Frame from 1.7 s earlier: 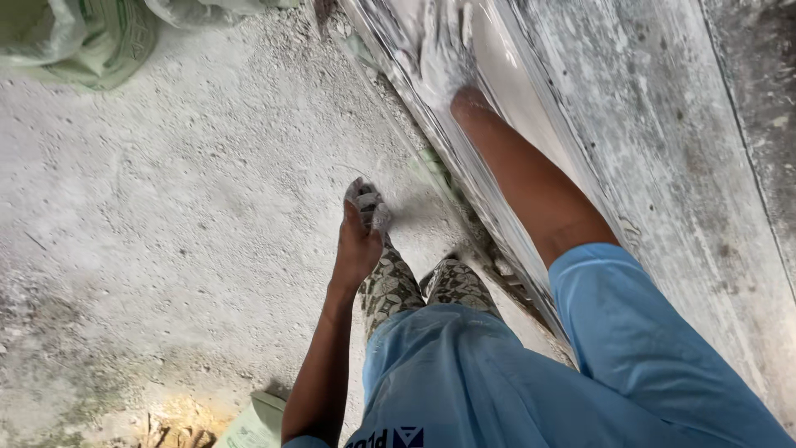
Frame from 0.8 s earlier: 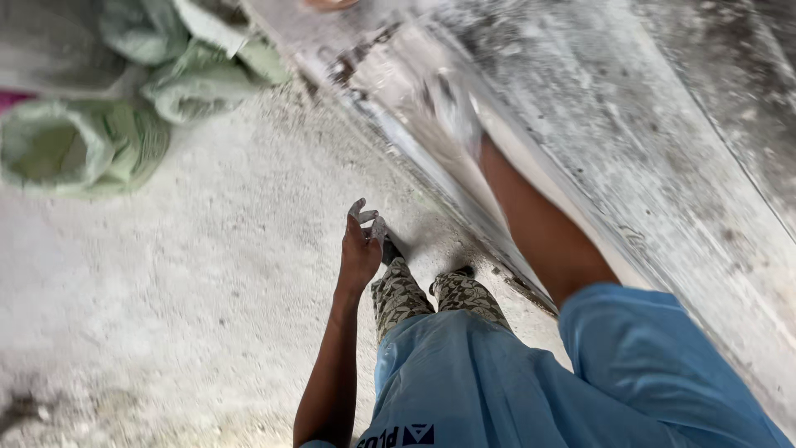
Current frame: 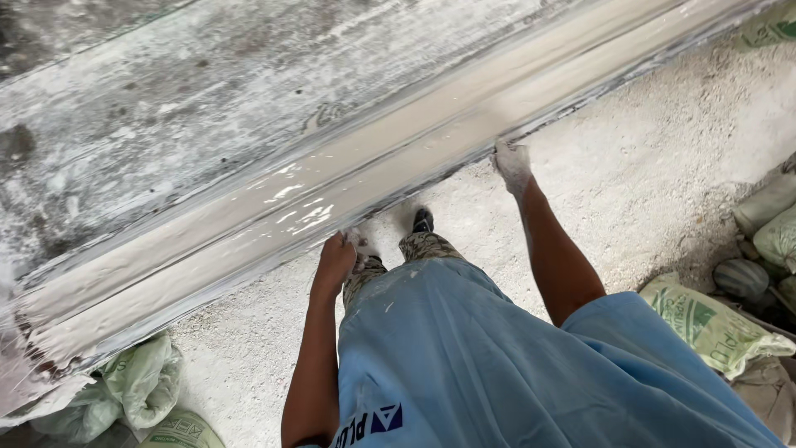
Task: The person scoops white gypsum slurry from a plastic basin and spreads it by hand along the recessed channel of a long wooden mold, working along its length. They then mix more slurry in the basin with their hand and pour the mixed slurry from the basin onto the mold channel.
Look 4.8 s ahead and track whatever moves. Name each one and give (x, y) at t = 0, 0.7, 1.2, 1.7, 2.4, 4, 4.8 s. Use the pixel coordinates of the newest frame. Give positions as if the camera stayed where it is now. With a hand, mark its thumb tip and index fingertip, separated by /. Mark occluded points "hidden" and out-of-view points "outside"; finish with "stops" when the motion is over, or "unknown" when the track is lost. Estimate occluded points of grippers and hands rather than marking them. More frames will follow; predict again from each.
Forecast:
left hand: (356, 232)/(363, 241) (382, 184)/(378, 163) (417, 89)/(401, 75) (415, 79)/(400, 90) (354, 128)/(329, 116) (450, 53)/(419, 36) (471, 46)/(439, 28)
right hand: (493, 128)/(490, 147) (496, 137)/(492, 144) (493, 135)/(485, 152) (489, 139)/(485, 160) (467, 101)/(465, 103) unknown

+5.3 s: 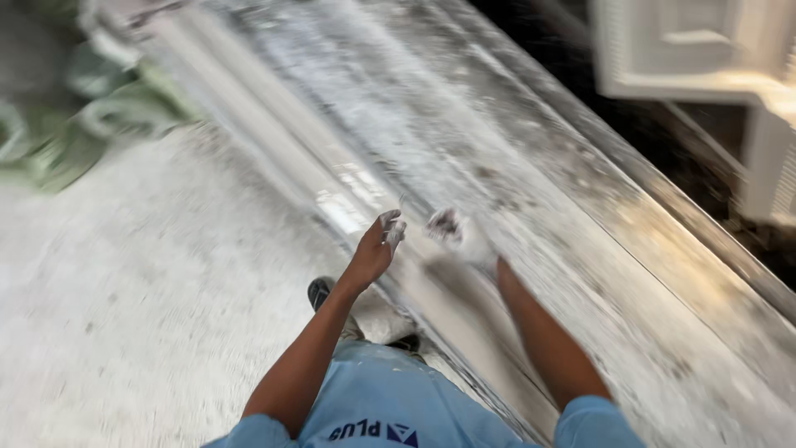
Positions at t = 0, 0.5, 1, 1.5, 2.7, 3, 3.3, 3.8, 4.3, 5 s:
thin white fiber strand: hidden (249, 206) (195, 185) (170, 118) (192, 89) (197, 83) (191, 82) (177, 83) (109, 64) (146, 83)
left hand: (396, 233)/(397, 214) (230, 199)/(235, 194) (173, 172)/(176, 166) (158, 131)/(161, 117) (194, 71)/(196, 64) (197, 92)/(196, 84) (187, 92)/(187, 78) (169, 81)/(170, 74) (109, 60)/(108, 61) (127, 85)/(132, 71)
right hand: (431, 231)/(435, 221) (257, 205)/(256, 203) (249, 121)/(250, 118) (206, 16)/(212, 10) (206, 88)/(216, 63) (201, 98)/(210, 76) (192, 92)/(201, 68) (185, 101)/(188, 78) (126, 91)/(114, 54) (156, 98)/(156, 95)

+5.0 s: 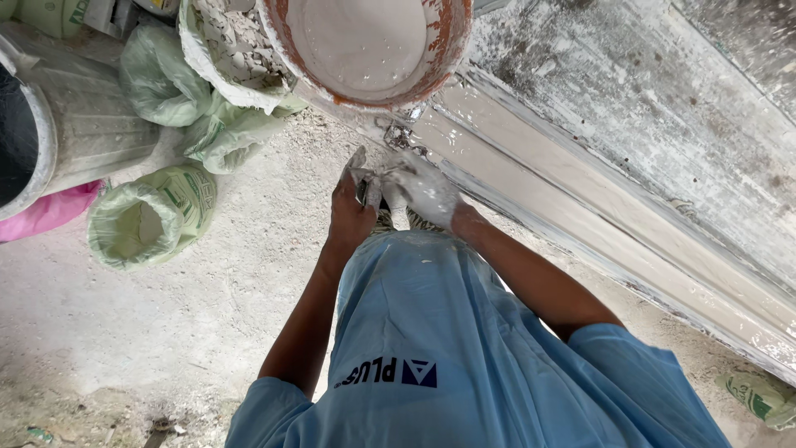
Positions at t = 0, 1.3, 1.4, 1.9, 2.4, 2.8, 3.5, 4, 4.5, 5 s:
left hand: (370, 184)/(364, 161) (325, 115)/(318, 108) (356, 123)/(352, 113) (382, 111)/(376, 105) (393, 109)/(396, 98) (402, 149)/(413, 142) (395, 142)/(406, 138) (406, 143)/(418, 136) (413, 143)/(404, 111) (431, 90)/(425, 64)
right hand: (400, 183)/(395, 178) (399, 144)/(405, 108) (396, 143)/(403, 107) (389, 114)/(397, 93) (433, 145)/(432, 131) (429, 150)/(434, 139) (430, 158)/(431, 142) (453, 137)/(457, 113) (462, 79)/(456, 77) (439, 83)/(437, 73)

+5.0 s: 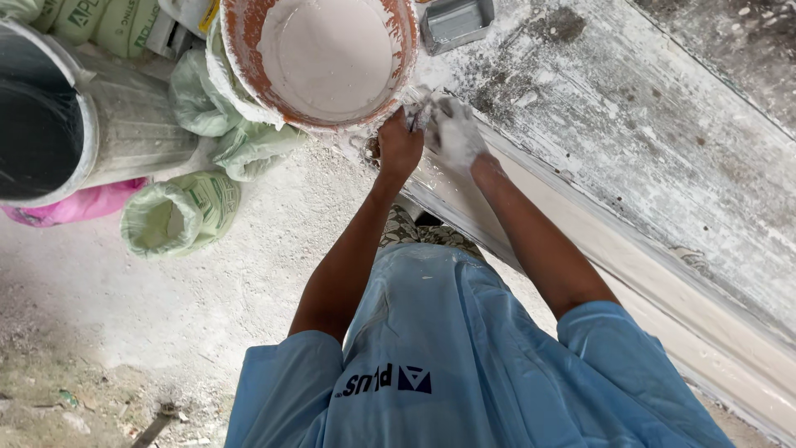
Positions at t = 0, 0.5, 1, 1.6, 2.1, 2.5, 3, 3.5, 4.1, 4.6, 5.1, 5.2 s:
left hand: (420, 119)/(416, 94) (378, 131)/(381, 107) (365, 163)/(349, 125) (381, 163)/(357, 139) (406, 141)/(386, 115) (406, 114)/(394, 93) (393, 101)/(385, 94) (405, 104)/(399, 96) (423, 134)/(418, 134) (429, 131)/(429, 124) (423, 126)/(413, 132) (423, 120)/(410, 125)
right hand: (429, 112)/(430, 103) (393, 131)/(405, 80) (375, 97)/(389, 59) (386, 108)/(397, 69) (408, 111)/(399, 80) (419, 112)/(408, 82) (450, 109)/(450, 94) (436, 126)/(442, 113) (446, 134)/(444, 120) (482, 171)/(468, 150) (445, 151)/(438, 126) (446, 156)/(446, 142)

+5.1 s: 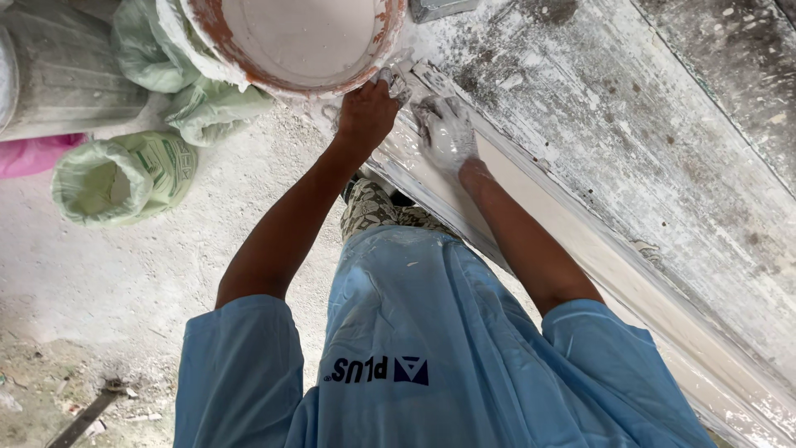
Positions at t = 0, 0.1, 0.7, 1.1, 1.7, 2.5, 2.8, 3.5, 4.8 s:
left hand: (402, 99)/(391, 106) (403, 93)/(389, 98) (358, 86)/(352, 82) (386, 91)/(380, 82) (395, 98)/(385, 102) (413, 128)/(422, 106) (413, 103)/(415, 100) (425, 106)/(431, 99) (378, 107)/(374, 100)
right hand: (424, 129)/(418, 101) (424, 135)/(425, 119) (377, 114)/(388, 93) (385, 95)/(389, 83) (418, 95)/(409, 85) (425, 125)/(436, 126) (403, 134)/(413, 126) (404, 174)/(404, 160) (385, 131)/(390, 109)

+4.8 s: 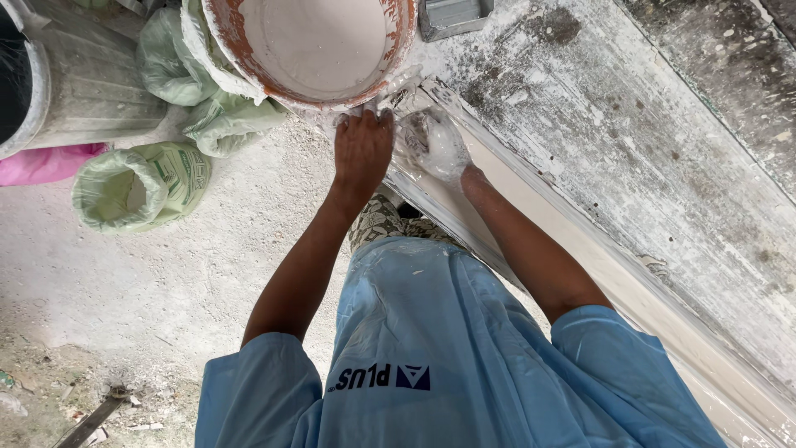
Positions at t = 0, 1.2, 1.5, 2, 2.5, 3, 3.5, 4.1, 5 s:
left hand: (387, 122)/(384, 116) (418, 144)/(413, 139) (406, 120)/(400, 116) (393, 142)/(393, 128) (384, 140)/(385, 119) (382, 118)/(366, 105) (413, 135)/(413, 104) (463, 184)/(463, 158) (416, 128)/(408, 102)
right hand: (394, 145)/(399, 125) (448, 133)/(445, 127) (464, 165)/(456, 159) (584, 247)/(582, 243) (643, 308)/(647, 307) (676, 334)/(678, 326) (589, 302)/(596, 293) (616, 293)/(625, 287) (459, 162)/(459, 138)

